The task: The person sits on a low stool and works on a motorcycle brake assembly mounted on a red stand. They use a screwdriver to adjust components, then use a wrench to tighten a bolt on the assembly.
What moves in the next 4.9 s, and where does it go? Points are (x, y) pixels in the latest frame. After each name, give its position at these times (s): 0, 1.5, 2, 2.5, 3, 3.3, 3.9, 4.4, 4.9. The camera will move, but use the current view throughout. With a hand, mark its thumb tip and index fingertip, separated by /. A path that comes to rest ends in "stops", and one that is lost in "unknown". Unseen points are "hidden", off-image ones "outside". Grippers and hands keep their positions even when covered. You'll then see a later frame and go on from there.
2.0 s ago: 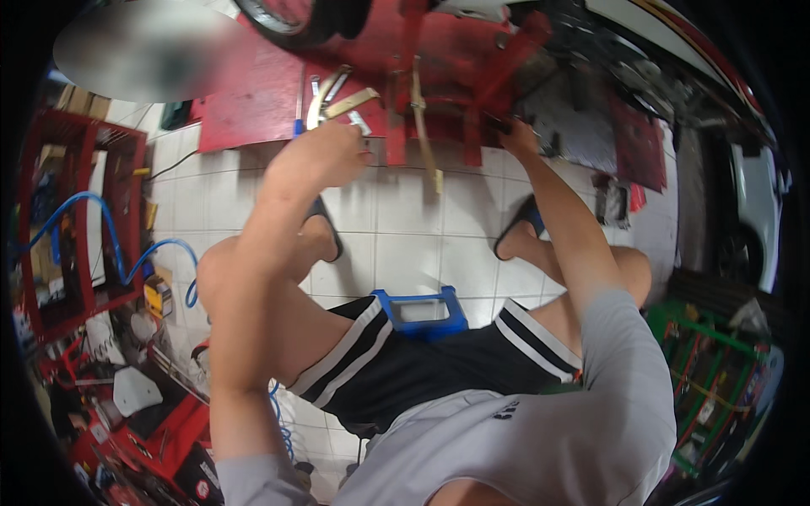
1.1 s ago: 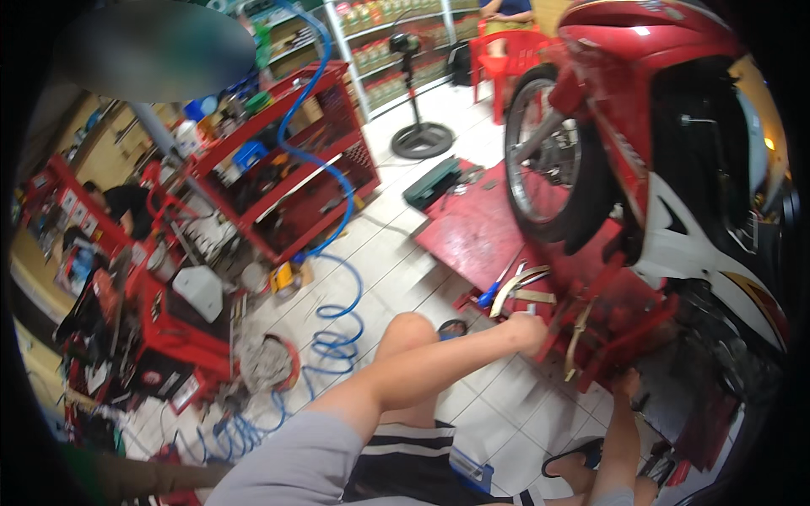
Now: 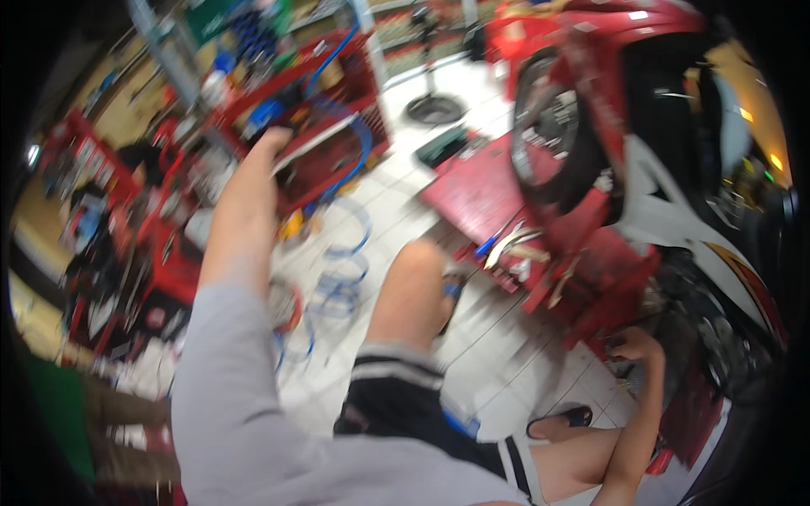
left hand: (295, 134)/(290, 137) (270, 138)/(269, 148) (293, 152)/(292, 159) (294, 165)/(289, 163) (462, 237)/(453, 239) (473, 262)/(463, 262) (530, 242)/(531, 237) (494, 343)/(494, 334) (499, 248)/(498, 241)
right hand: (612, 354)/(610, 347) (610, 339)/(606, 328) (620, 345)/(617, 334) (609, 340)/(609, 329) (611, 340)/(612, 329) (611, 344)/(611, 331) (606, 340)/(605, 327) (633, 349)/(625, 346) (637, 377)/(636, 372)

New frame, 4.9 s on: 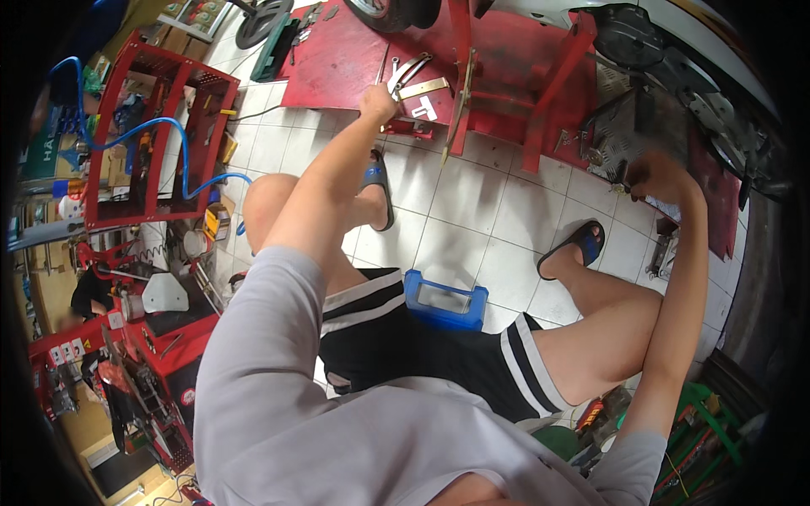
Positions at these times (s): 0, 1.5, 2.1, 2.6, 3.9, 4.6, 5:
curved brass-colored metal bar: (394, 83) (442, 144) (423, 92) (425, 90) (493, 145) (454, 190) (475, 189)
small metal washer: hidden hidden hidden hidden (548, 148) (552, 159) (556, 165)
left hand: (393, 102)/(387, 95) (432, 170)/(438, 159) (439, 173)/(414, 171) (464, 124)/(492, 116) (537, 148)/(541, 148) (535, 167)/(539, 160) (534, 168)/(538, 156)
right hand: (638, 192)/(635, 184) (583, 176)/(584, 175) (563, 137)/(569, 136) (573, 132)/(588, 137) (566, 159)/(564, 131) (555, 176)/(558, 155) (564, 171)/(566, 153)

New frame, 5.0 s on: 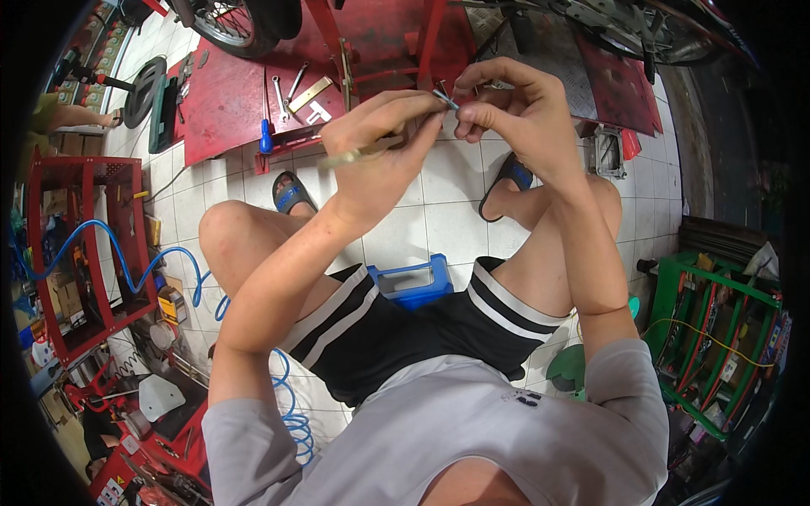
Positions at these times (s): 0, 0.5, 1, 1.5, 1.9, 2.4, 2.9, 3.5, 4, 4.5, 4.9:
curved brass-colored metal bar: (377, 147) (388, 118) (409, 135) (418, 108) (428, 111) (431, 129) (440, 154) (447, 113) (439, 108) (429, 103) (450, 107)
silver bolt: (448, 100) (443, 96) (474, 71) (488, 74) (480, 70) (462, 67) (445, 55) (428, 35) (414, 33) (413, 30) (421, 36)
small metal washer: (452, 105) (468, 99) (483, 93) (498, 88) (493, 82) (466, 69) hidden hidden hidden hidden hidden
left hand: (433, 117)/(432, 104) (437, 112)/(437, 99) (395, 86)/(430, 90) (444, 88)/(444, 103) (454, 95)/(455, 105) (460, 108)/(458, 125) (440, 90)/(438, 59) (432, 51)/(424, 39) (421, 50)/(409, 37) (415, 45)/(406, 30) (431, 44)/(424, 31)
right hand: (461, 107)/(457, 90) (455, 115)/(455, 105) (481, 78)/(479, 74) (505, 89)/(498, 73) (498, 86)/(493, 71) (471, 74)/(468, 69) (449, 54)/(452, 55) (471, 21)/(467, 17) (455, 24)/(445, 19) stops

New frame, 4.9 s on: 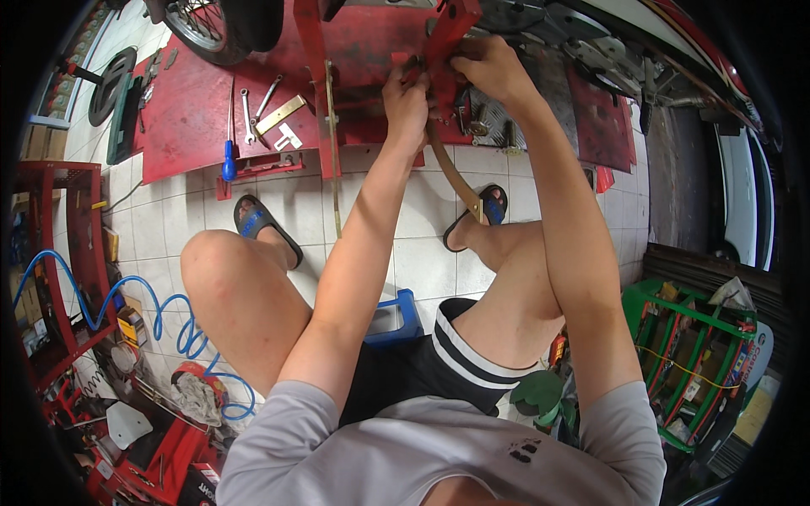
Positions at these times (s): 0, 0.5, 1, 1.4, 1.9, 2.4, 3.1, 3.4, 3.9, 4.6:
curved brass-colored metal bar: (437, 149) (422, 157) (419, 152) (418, 73) (414, 73) (411, 73) hidden hidden hidden (406, 102)
left hand: (426, 75)/(419, 58) (425, 87)/(416, 57) (424, 80)/(414, 53) (433, 74)/(421, 55) (444, 65)/(416, 63) (435, 71)/(409, 73) (442, 71)/(412, 78) (423, 57)/(410, 68) (414, 55)/(411, 59) (409, 64)/(410, 65)
right hand: (458, 60)/(453, 51) (457, 60)/(445, 48) (455, 66)/(444, 53) (462, 84)/(457, 74) (464, 132)/(466, 127) (439, 119)/(443, 116) (464, 79)/(470, 69) (437, 75)/(441, 82) (428, 65)/(422, 69) (430, 70)/(427, 60)

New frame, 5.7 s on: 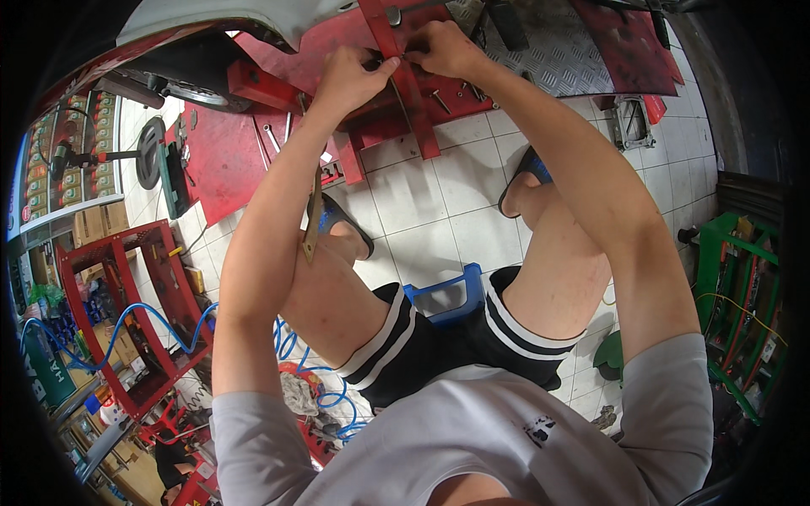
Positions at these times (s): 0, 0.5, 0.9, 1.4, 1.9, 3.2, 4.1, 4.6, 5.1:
left hand: (396, 65)/(378, 64) (387, 67)/(377, 59) (389, 67)/(379, 59) (391, 67)/(380, 60) (391, 66)/(380, 60) (376, 65)/(380, 66) stops

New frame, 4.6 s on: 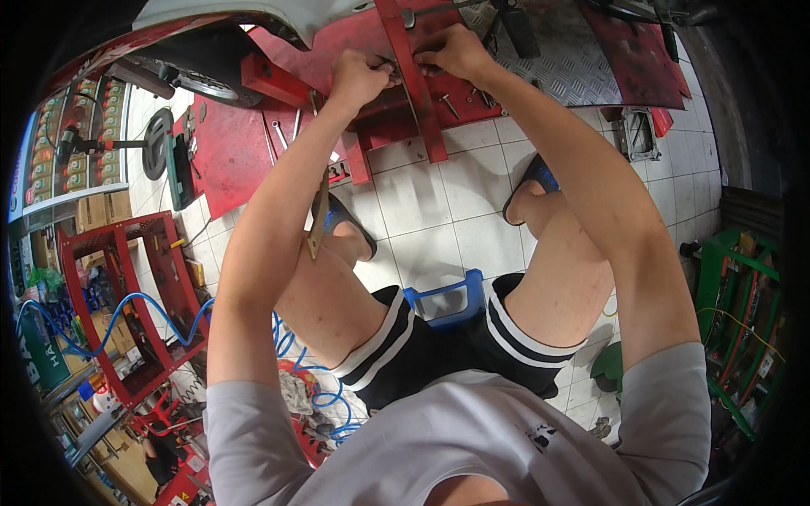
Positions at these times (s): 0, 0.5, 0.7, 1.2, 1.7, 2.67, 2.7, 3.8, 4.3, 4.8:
right hand: (418, 57)/(420, 56) (417, 58)/(417, 53) (416, 57)/(416, 52) (413, 53)/(420, 60) (420, 60)/(417, 58) (423, 29)/(425, 63) (424, 26)/(424, 60) (415, 58)/(413, 50) (417, 57)/(415, 52) (421, 55)/(411, 48)

